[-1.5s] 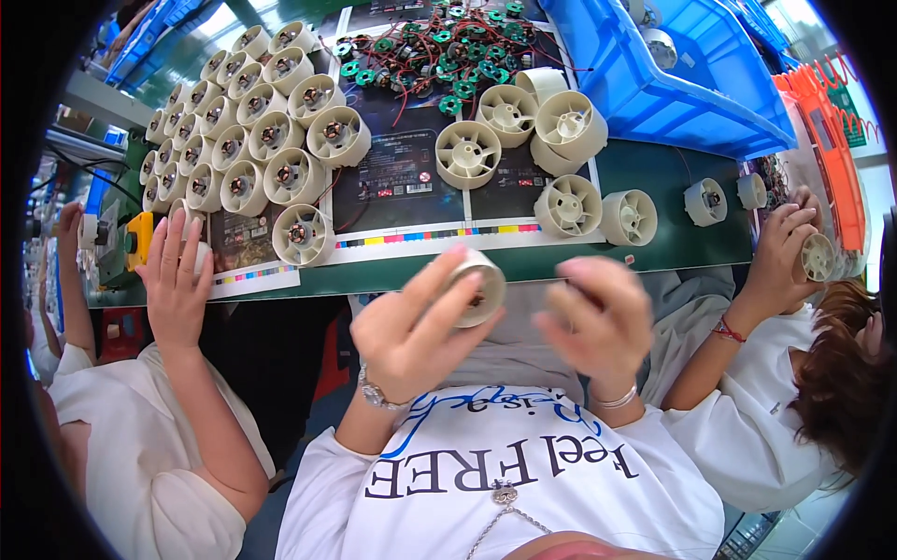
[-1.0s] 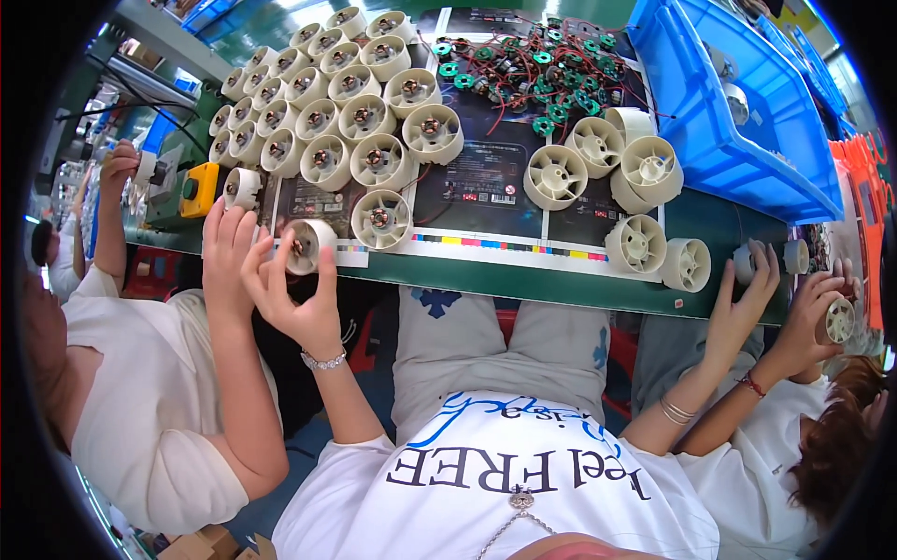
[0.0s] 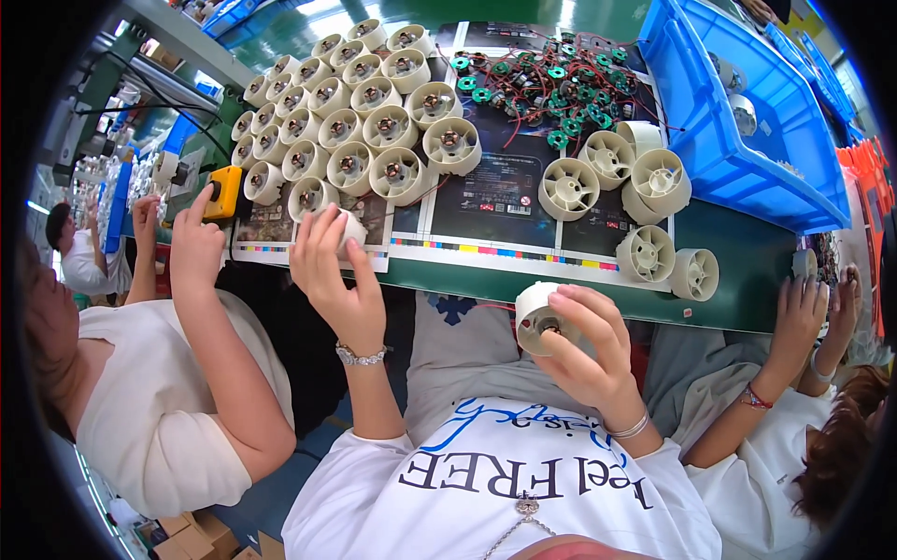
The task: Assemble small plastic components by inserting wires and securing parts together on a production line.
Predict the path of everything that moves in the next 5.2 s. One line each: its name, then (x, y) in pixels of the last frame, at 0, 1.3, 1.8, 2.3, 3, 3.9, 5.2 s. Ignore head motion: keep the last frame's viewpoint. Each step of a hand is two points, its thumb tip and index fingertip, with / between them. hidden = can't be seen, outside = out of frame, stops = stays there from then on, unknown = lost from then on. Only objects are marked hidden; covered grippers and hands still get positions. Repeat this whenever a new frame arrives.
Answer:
cream plastic fan housing: (343, 231) (301, 214) stops
cream plastic fan housing: (547, 319) (347, 236) stops
cream plastic fan housing: (569, 189) (569, 189) (553, 208) (538, 229) (498, 305) (513, 322) (548, 334)
small motor board with wires: hidden hidden hidden (620, 29) (573, 327) (595, 342) (575, 341)
left hand: (357, 244)/(355, 216) (397, 272)/(396, 261) (552, 241)/(546, 210) (554, 256)/(536, 209) (515, 324)/(517, 275) (524, 331)/(536, 284) (533, 354)/(547, 325)
right hand: (535, 338)/(541, 336) (566, 184)/(538, 148) (538, 110)/(520, 105) (587, 77)/(584, 71) (540, 336)/(542, 317) (546, 340)/(550, 328) (562, 353)/(565, 331)

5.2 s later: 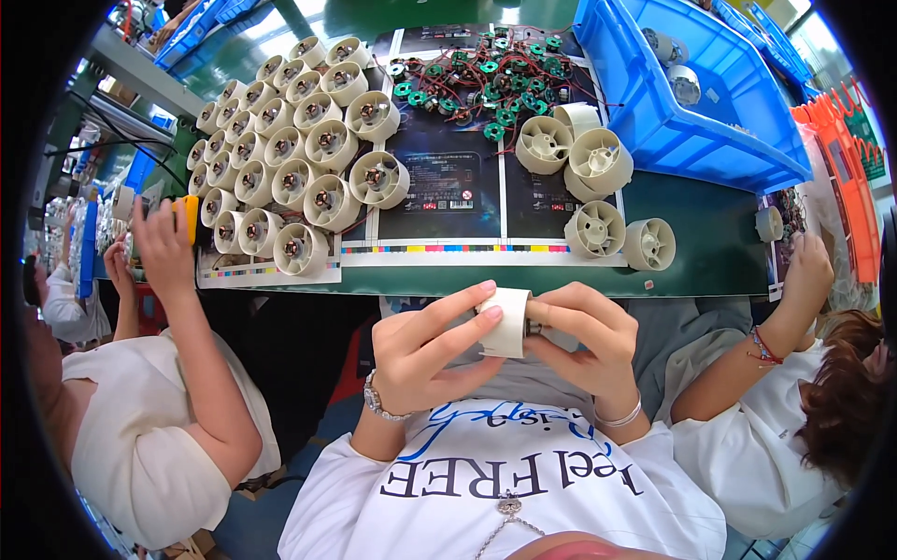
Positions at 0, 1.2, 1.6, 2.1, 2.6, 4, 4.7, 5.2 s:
cream plastic fan housing: (505, 322) (572, 264) (442, 260) (292, 245) (295, 235) stops
cream plastic fan housing: (600, 158) (600, 158) (600, 158) (600, 158) (593, 153) (434, 242) (468, 275) (498, 312)
small motor board with wires: (534, 326) hidden (442, 260) (288, 246) (290, 234) stops
small motor board with wires: hidden hidden hidden hidden hidden (488, 259) (599, 306) (610, 302)
left hand: (495, 345)/(500, 312) (555, 340)/(558, 301) (444, 287)/(433, 268) (314, 257)/(270, 261) (332, 263)/(259, 252) (461, 253)/(421, 234) (472, 299)/(464, 234) (519, 343)/(524, 275)
right hand: (524, 340)/(521, 316) (571, 304)/(573, 288) (607, 265)/(614, 240) (606, 217)/(618, 169) (572, 190)/(588, 182) (500, 279)/(487, 263) (586, 322)/(617, 321) (597, 313)/(635, 305)

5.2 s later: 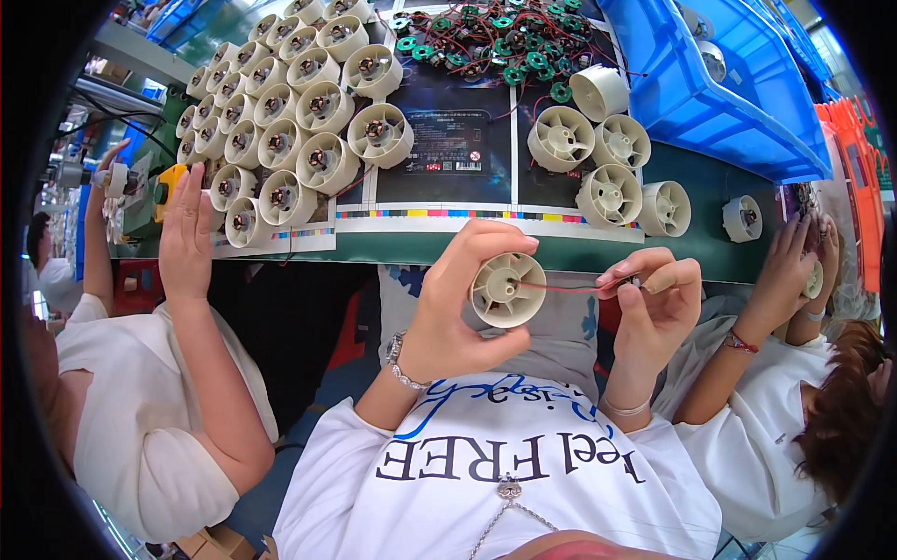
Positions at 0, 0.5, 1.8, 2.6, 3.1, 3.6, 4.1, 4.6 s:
cream plastic fan housing: (507, 288) (492, 280) (521, 296) (576, 336) (610, 257) (338, 239) (258, 238) (225, 233)
cream plastic fan housing: (741, 218) (741, 218) (741, 218) (741, 218) (741, 218) (738, 215) (754, 248) (556, 264)
small motor board with wires: (626, 283) (615, 294) (544, 306) (578, 322) (444, 277) (336, 240) (252, 238) (216, 235)
left hand: (526, 319)/(536, 247) (506, 303)/(507, 242) (502, 315)/(514, 270) (587, 330)/(602, 290) (578, 312)/(617, 282) (369, 244)/(330, 222) (277, 239)/(246, 219) (254, 239)/(201, 230)
right hand: (612, 293)/(652, 288) (589, 307)/(629, 297) (534, 318)/(537, 299) (559, 336)/(572, 303) (607, 302)/(607, 295) (715, 224)/(733, 201) (731, 247)/(763, 234) (545, 274)/(561, 268)

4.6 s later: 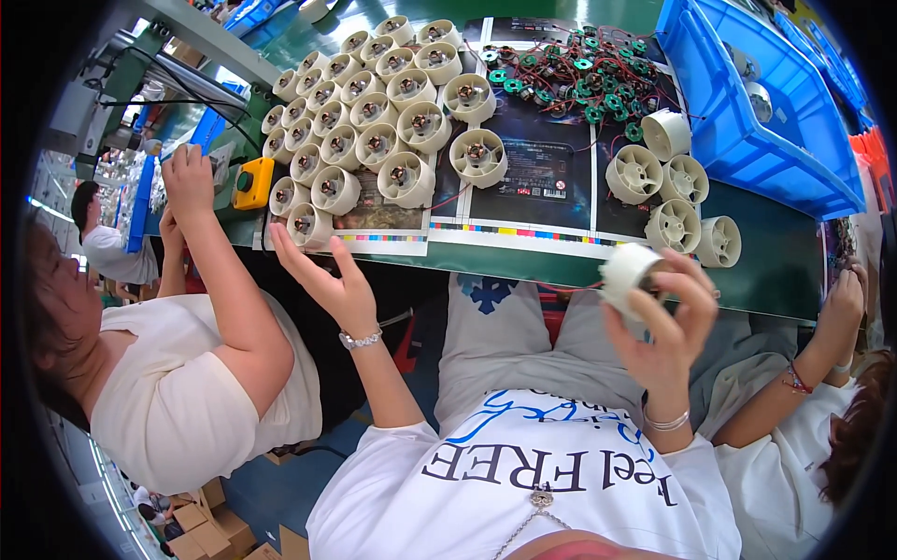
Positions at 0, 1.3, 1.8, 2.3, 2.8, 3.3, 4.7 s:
cream plastic fan housing: (634, 174) (634, 174) (536, 173) (546, 216) (541, 238) (535, 229) (554, 283)
cream plastic fan housing: (666, 134) (642, 146) (589, 197) stops
cream plastic fan housing: (634, 280) (367, 225) stops
small motor board with wires: hidden hidden hidden hidden hidden (647, 241) (614, 317)
left hand: (340, 236)/(289, 218) (530, 232)/(521, 182) (550, 216)/(560, 186) (567, 228)/(585, 208) (569, 245)/(574, 215) (558, 237)/(554, 180) (546, 311)/(561, 247)
right hand: (616, 295)/(635, 286) (633, 174)/(646, 150) (617, 193)/(624, 162) (660, 216)/(658, 186) (628, 177)/(617, 141) (644, 260)/(643, 241) (602, 324)/(592, 308)

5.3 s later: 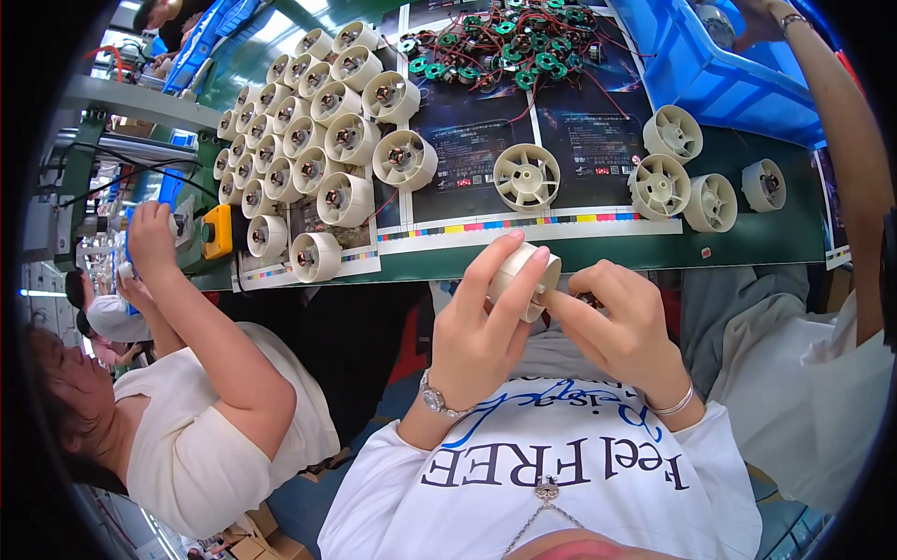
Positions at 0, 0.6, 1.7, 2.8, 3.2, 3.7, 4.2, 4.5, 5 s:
cream plastic fan housing: (524, 280) (537, 307) (559, 316) (329, 253) (312, 244) (302, 244) stops
cream plastic fan housing: (762, 185) (762, 185) (762, 185) (761, 190) (793, 220) (753, 252) (548, 316) (555, 312) (417, 263)
small motor board with wires: (586, 300) (563, 310) hidden (323, 254) (306, 244) (297, 245) stops
left hand: (533, 305)/(544, 253) (531, 329)/(528, 288) (579, 343)/(565, 301) (348, 260)/(312, 255) (331, 251)/(297, 253) (369, 268)/(333, 269) (561, 338)/(554, 308) (566, 339)/(561, 306) (457, 276)/(426, 258)
right hand: (568, 307)/(553, 299) (564, 328)/(554, 313) (569, 331)/(567, 297) (747, 186)/(763, 158) (771, 209)/(804, 192) (695, 253)/(781, 238) (526, 362)/(557, 286) (533, 354)/(562, 283) (618, 283)/(661, 240)

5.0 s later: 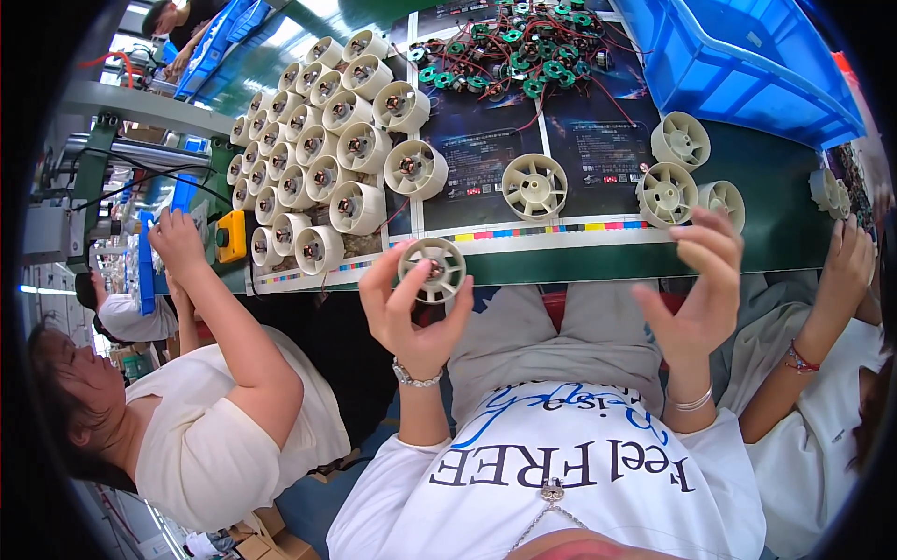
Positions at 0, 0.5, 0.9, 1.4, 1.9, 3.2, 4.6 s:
cream plastic fan housing: (534, 186) (534, 186) (534, 186) (534, 186) (518, 214) (511, 231) (505, 286)
cream plastic fan housing: (430, 270) (367, 254) stops
small motor board with wires: hidden hidden hidden hidden hidden (627, 189) (615, 277)
left hand: (470, 282)/(438, 266) (396, 259)/(382, 247) (436, 261)/(430, 251) (534, 242)/(543, 200) (538, 245)/(519, 222) (535, 250)/(513, 230) (530, 280)/(495, 245)
right hand: (627, 291)/(669, 250) (659, 213)/(680, 163) (690, 198)/(713, 169) (587, 186)/(580, 141) (553, 121)/(529, 71) (631, 213)/(617, 176) (576, 274)/(579, 263)

